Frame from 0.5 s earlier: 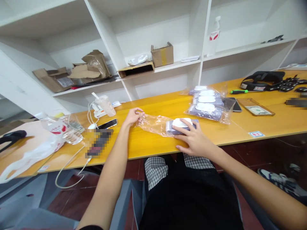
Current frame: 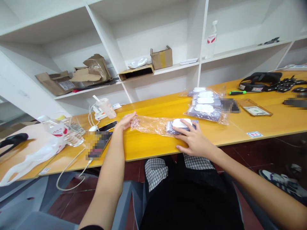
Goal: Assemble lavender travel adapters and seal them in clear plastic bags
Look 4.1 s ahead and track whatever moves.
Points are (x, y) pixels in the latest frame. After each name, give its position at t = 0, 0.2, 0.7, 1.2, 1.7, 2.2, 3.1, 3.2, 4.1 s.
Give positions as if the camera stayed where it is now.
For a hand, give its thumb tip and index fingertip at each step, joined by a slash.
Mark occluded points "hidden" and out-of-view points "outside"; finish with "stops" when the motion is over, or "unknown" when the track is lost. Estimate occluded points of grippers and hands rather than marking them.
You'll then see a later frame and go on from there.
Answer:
lavender travel adapter with white socket face: (182, 128) (182, 128) (183, 127) (184, 127) (179, 128) (175, 128) (175, 131) stops
clear plastic bag: (153, 125) (153, 126) (152, 125) (152, 128) (151, 129) (141, 133) (145, 126) (144, 129) (149, 130)
left hand: (138, 113)/(136, 116) (141, 117)/(138, 115) (138, 117)/(138, 115) (136, 135)/(137, 124) (153, 127)/(151, 118) (163, 129)/(163, 129) (168, 128)/(168, 127) (169, 133)/(168, 124) (177, 138)/(177, 122)
right hand: (177, 147)/(173, 140) (177, 147)/(174, 140) (177, 145)/(175, 138) (178, 146)/(175, 138) (182, 140)/(177, 131) (184, 135)/(184, 123) (183, 138)/(184, 125) (183, 139)/(184, 125) (183, 139)/(186, 124)

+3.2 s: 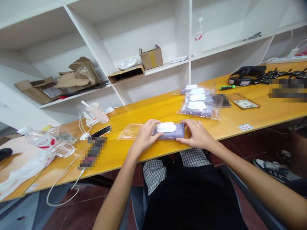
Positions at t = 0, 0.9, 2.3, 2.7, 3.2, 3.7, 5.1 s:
lavender travel adapter with white socket face: (168, 131) (170, 132) (169, 129) (169, 130) (155, 134) (153, 134) (157, 136)
clear plastic bag: (137, 132) (142, 133) (147, 133) (150, 134) (153, 135) (156, 135) (161, 131)
left hand: (163, 134)/(162, 125) (171, 138)/(170, 122) (166, 138)/(164, 119) (168, 138)/(166, 120) (169, 141)/(169, 122) (155, 143)/(154, 127) (159, 136)/(153, 126)
right hand: (177, 138)/(178, 124) (178, 139)/(180, 123) (179, 136)/(183, 132) (179, 136)/(179, 132) (172, 155)/(167, 138) (164, 142)/(161, 137) (180, 117)/(183, 116)

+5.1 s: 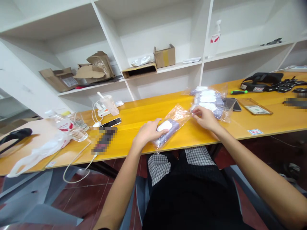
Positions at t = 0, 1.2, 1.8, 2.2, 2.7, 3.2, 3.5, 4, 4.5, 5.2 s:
lavender travel adapter with white socket face: (166, 130) (171, 140) (172, 139) stops
clear plastic bag: (170, 127) (170, 130) (172, 131) (173, 133) (173, 135) stops
left hand: (168, 130)/(163, 121) (167, 122)/(163, 116) (167, 122)/(165, 120) (167, 122)/(167, 121) (166, 123)/(166, 120) (166, 121)/(165, 120) (164, 120)/(160, 119) (166, 119)/(162, 118) (171, 121)/(167, 118) (164, 119)/(161, 117)
right hand: (189, 115)/(193, 115) (172, 120)/(175, 120) (174, 119)/(175, 120) (174, 119)/(175, 121) (174, 118)/(174, 119) (175, 120)/(174, 115) (174, 119)/(175, 118) (174, 120)/(176, 120) (175, 118)/(177, 120) (177, 117)/(175, 114)

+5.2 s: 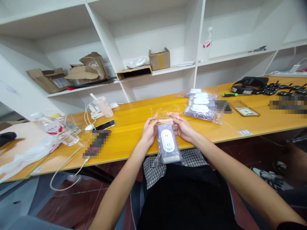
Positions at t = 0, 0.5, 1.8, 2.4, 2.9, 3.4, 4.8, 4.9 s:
left hand: (158, 121)/(155, 120) (159, 119)/(157, 122) (157, 121)/(153, 122) (156, 122)/(153, 123) (158, 120)/(157, 125) (162, 128)/(158, 122) (156, 126)/(160, 126) (158, 125)/(161, 124)
right hand: (171, 119)/(170, 116) (171, 116)/(174, 121) (172, 124)/(174, 122) (177, 128)/(176, 132) (177, 129)/(176, 132) (177, 128)/(175, 131) (178, 130)/(171, 129) (179, 129)/(171, 129)

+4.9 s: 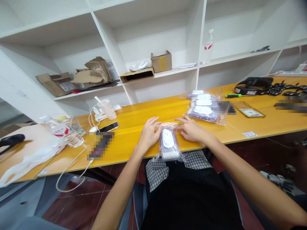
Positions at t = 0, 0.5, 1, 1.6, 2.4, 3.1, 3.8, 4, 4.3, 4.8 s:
lavender travel adapter with white socket face: (169, 142) (170, 143) (170, 143) (170, 144) (171, 142) (171, 137) stops
clear plastic bag: (169, 142) (170, 142) (170, 143) (170, 143) (171, 141) (171, 137) stops
left hand: (161, 127)/(164, 126) (165, 130)/(171, 128) (165, 131)/(168, 131) (165, 129)/(169, 128) (171, 141)/(172, 128) (170, 136)/(169, 124) (170, 137)/(171, 125) (170, 137)/(170, 125) (169, 136)/(169, 124) (170, 135)/(171, 129)
right hand: (182, 131)/(174, 131) (178, 135)/(168, 131) (178, 133)/(172, 135) (171, 129)/(171, 130) (172, 127)/(174, 130) (174, 138)/(170, 122) (178, 143)/(171, 125) (176, 142)/(170, 124) (178, 143)/(171, 124) (187, 141)/(176, 123)

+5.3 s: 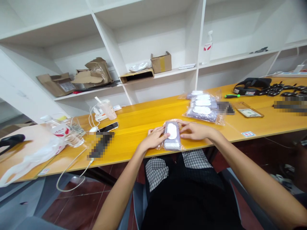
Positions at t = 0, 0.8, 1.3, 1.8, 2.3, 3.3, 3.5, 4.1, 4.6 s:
lavender travel adapter with white socket face: (172, 135) (171, 136) (164, 141) (163, 143) (162, 143) (164, 128) (165, 128) (165, 128) (168, 127)
clear plastic bag: (172, 135) (170, 136) (163, 141) (163, 143) (162, 143) (164, 129) (165, 129) (165, 129) (168, 128)
left hand: (170, 134)/(170, 127) (139, 131)/(138, 129) (168, 132)/(166, 117) (170, 133)/(171, 126) (162, 133)/(165, 126) (164, 134)/(161, 120) (164, 135)/(163, 121) (162, 139)/(161, 124) (160, 139)/(158, 123)
right hand: (181, 138)/(177, 137) (180, 139)/(176, 135) (174, 142)/(169, 136) (173, 147)/(165, 132) (173, 157)/(166, 130) (170, 127)/(166, 119) (169, 132)/(165, 121) (171, 137)/(167, 123) (174, 136)/(170, 121)

